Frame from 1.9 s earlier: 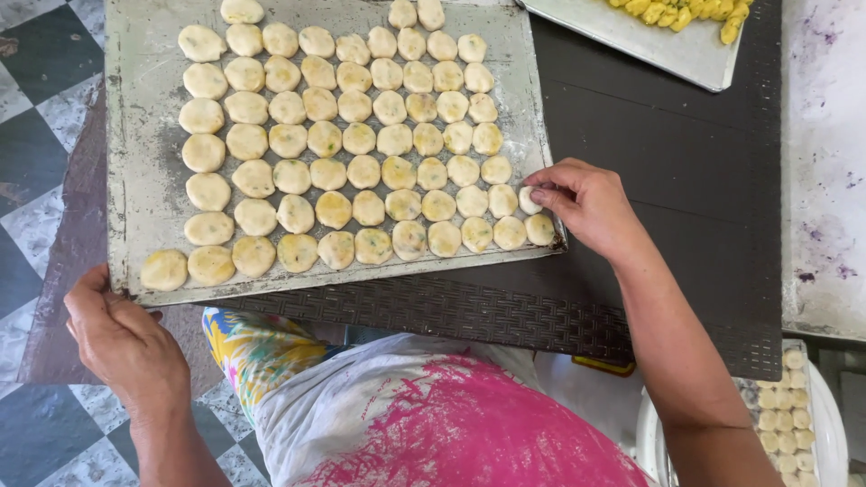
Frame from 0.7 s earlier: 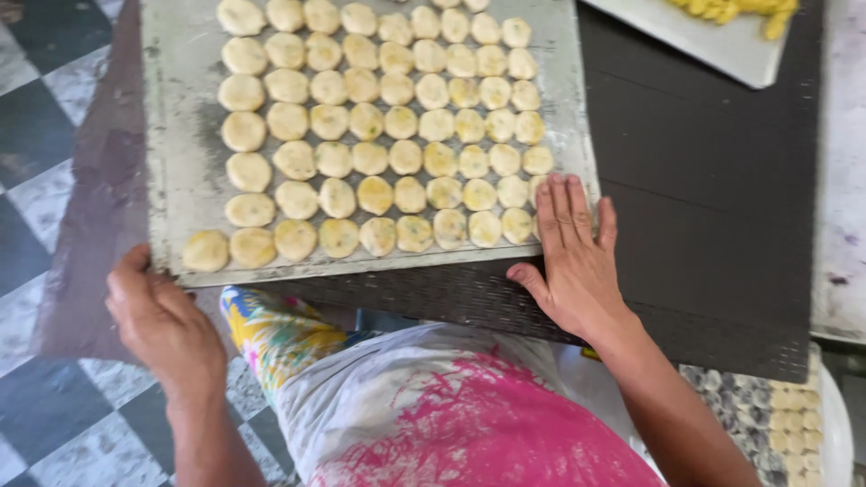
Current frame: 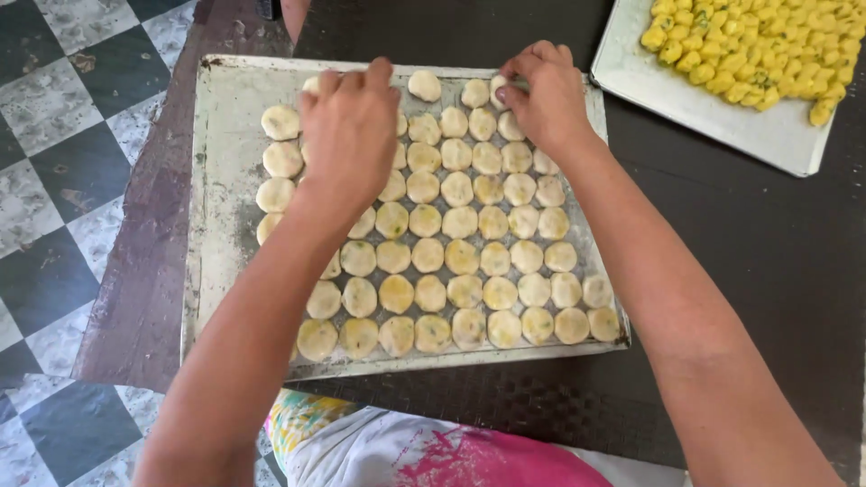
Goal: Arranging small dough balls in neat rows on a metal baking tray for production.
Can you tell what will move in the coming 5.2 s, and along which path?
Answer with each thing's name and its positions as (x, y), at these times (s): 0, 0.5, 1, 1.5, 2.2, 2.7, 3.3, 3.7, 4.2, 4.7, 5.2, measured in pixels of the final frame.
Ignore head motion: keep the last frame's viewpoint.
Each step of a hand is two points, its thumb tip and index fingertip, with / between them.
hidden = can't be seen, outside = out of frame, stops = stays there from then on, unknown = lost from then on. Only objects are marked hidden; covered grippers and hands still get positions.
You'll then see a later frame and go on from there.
small pale dough round: (501, 92) (597, 200) (591, 250) (597, 255) (603, 258) (599, 253) (593, 252) (596, 249) (589, 255) (585, 262) (585, 262)
small pale dough round: (425, 85) (430, 81) (434, 76) (571, 186) (546, 196) (548, 198) (553, 205) (535, 209) (541, 215) (572, 223) (594, 229)
left hand: (388, 93)/(380, 84) (435, 90)/(422, 59) (438, 80)/(438, 68) (578, 186)/(575, 179) (554, 195)/(554, 187) (554, 200)/(555, 192) (555, 205)/(559, 197) (538, 204)/(539, 200) (545, 211)/(548, 206) (539, 215)/(543, 209) (568, 208)/(583, 216)
right hand: (502, 89)/(504, 73) (598, 196)/(599, 183) (587, 242)/(577, 228) (595, 275)/(602, 235) (598, 262)/(607, 245) (640, 246)/(629, 231) (584, 270)/(599, 244) (605, 259)/(606, 248) (581, 268)/(584, 238) (557, 311)/(583, 244) (661, 263)/(679, 218)

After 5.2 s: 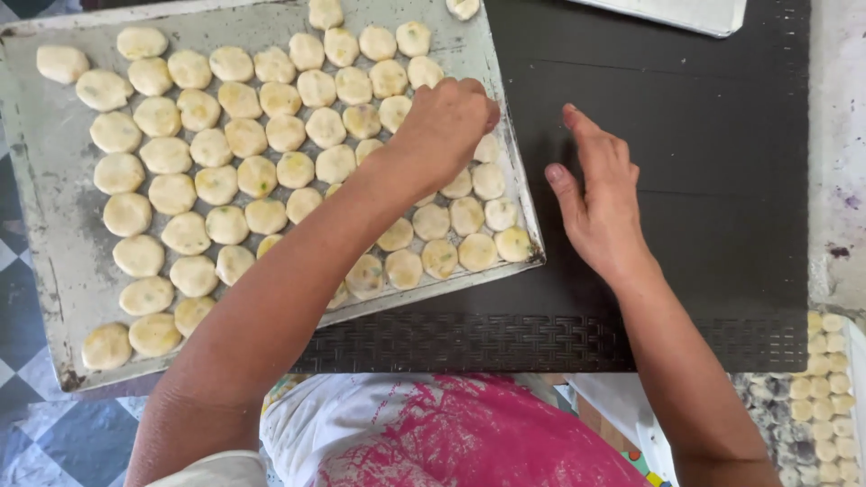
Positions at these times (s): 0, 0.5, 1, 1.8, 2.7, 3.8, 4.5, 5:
metal baking tray with dough rounds: (267, 169) (267, 169) (267, 169) (288, 170) (286, 169) (276, 166) stops
small pale dough round: (463, 5) (463, 5) (463, 5) (463, 5) (465, 5) (459, 113) (470, 107) (465, 117)
left hand: (458, 129)/(473, 134) (487, 157)/(492, 127) (267, 259)/(265, 216) (49, 382)/(32, 353) (51, 391)/(36, 353) stops
right hand: (551, 167)/(564, 113) (514, 177)/(526, 120) (433, 209)/(468, 125) (378, 155)/(416, 72) (465, 12)/outside (453, 129)/(461, 71) (487, 95)/(465, 81) (464, 131)/(467, 111)

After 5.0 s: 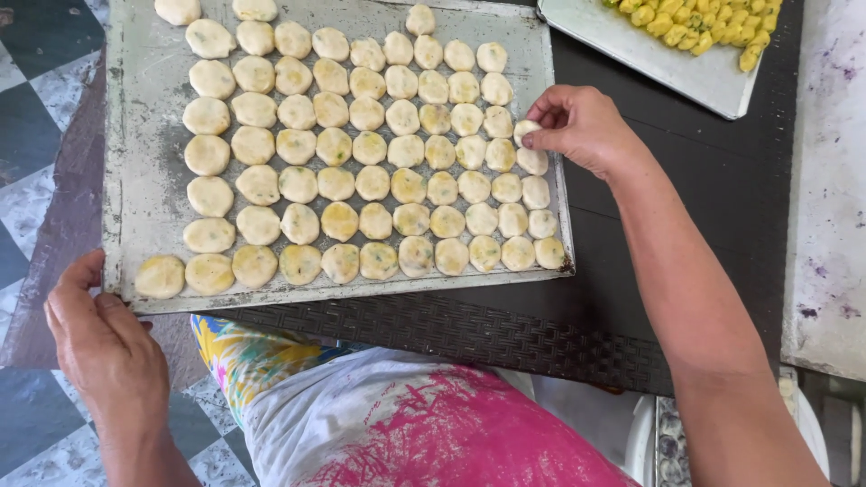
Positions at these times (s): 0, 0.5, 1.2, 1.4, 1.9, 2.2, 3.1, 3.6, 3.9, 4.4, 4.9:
small pale dough round: (421, 20) (421, 20) (421, 20) (421, 20) (421, 20) (421, 18) (586, 51) (532, 104) stops
right hand: (523, 144)/(529, 128) (591, 118)/(561, 124) (535, 133)/(534, 119) (518, 152)/(531, 101) (494, 126)/(521, 85) (440, 20)/outside (573, 71)/(565, 36) (541, 100)/(528, 93) (535, 95)/(521, 79) (543, 193)/(559, 136) (480, 313)/(516, 237)

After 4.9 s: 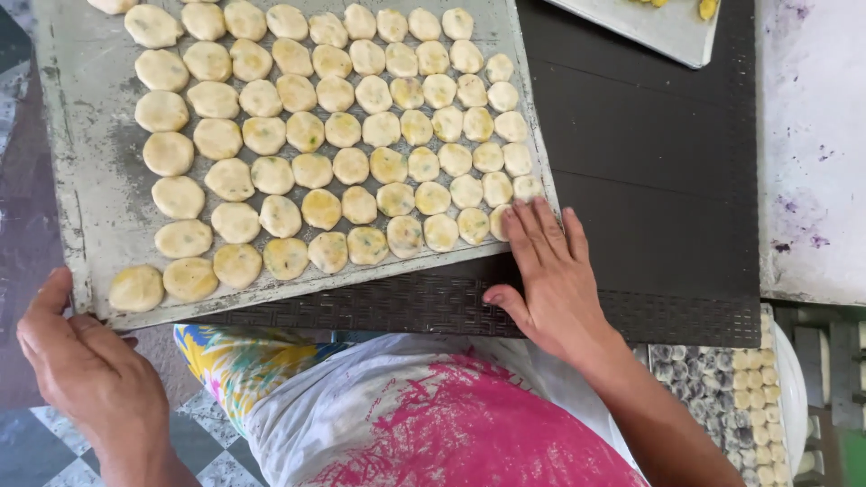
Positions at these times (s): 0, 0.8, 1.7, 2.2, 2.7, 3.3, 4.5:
right hand: (479, 289)/(507, 208) (509, 234)/(531, 166) (485, 153)/(510, 90) (508, 101)/(516, 52) (497, 90)/(494, 54) (514, 254)/(531, 185) (514, 163)/(524, 141)

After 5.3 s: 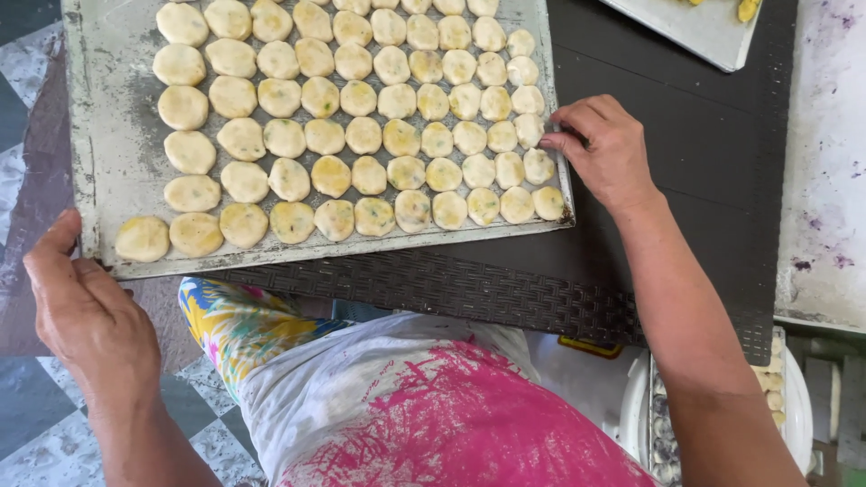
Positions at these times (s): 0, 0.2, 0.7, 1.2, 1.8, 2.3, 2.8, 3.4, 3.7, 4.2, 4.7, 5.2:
right hand: (540, 138)/(554, 123) (533, 147)/(553, 121) (534, 137)/(547, 117) (517, 186)/(521, 153) (535, 137)/(539, 107) (531, 119)/(528, 104) (540, 101)/(540, 81) (521, 93)/(536, 80) (521, 47)/(536, 28) (511, 56)/(523, 34) (518, 26)/(517, 16) (484, 63)/(510, 15)

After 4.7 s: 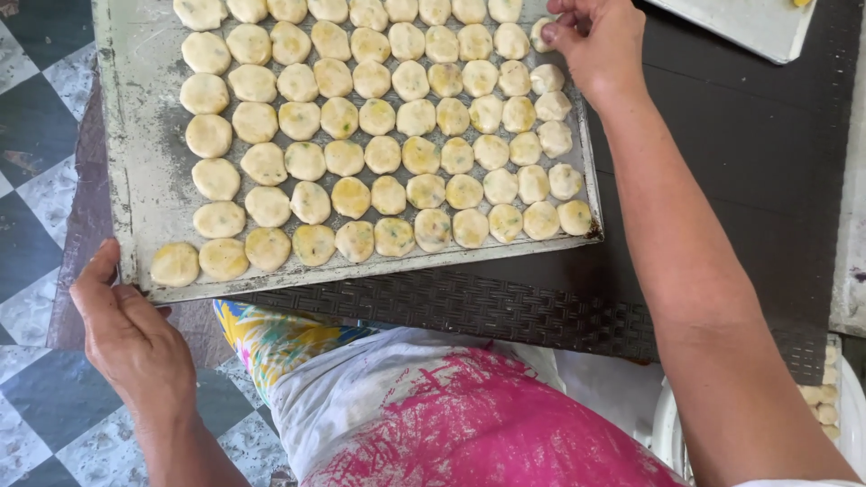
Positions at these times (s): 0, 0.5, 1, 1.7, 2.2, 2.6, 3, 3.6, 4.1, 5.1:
right hand: (545, 28)/(543, 18) (508, 74)/(535, 20) (537, 79)/(552, 71) (538, 77)/(532, 66) (557, 67)/(551, 51) (544, 74)/(540, 49) (550, 79)/(548, 68) (537, 114)/(551, 93) (517, 157)/(559, 100) (512, 287)/(547, 197)

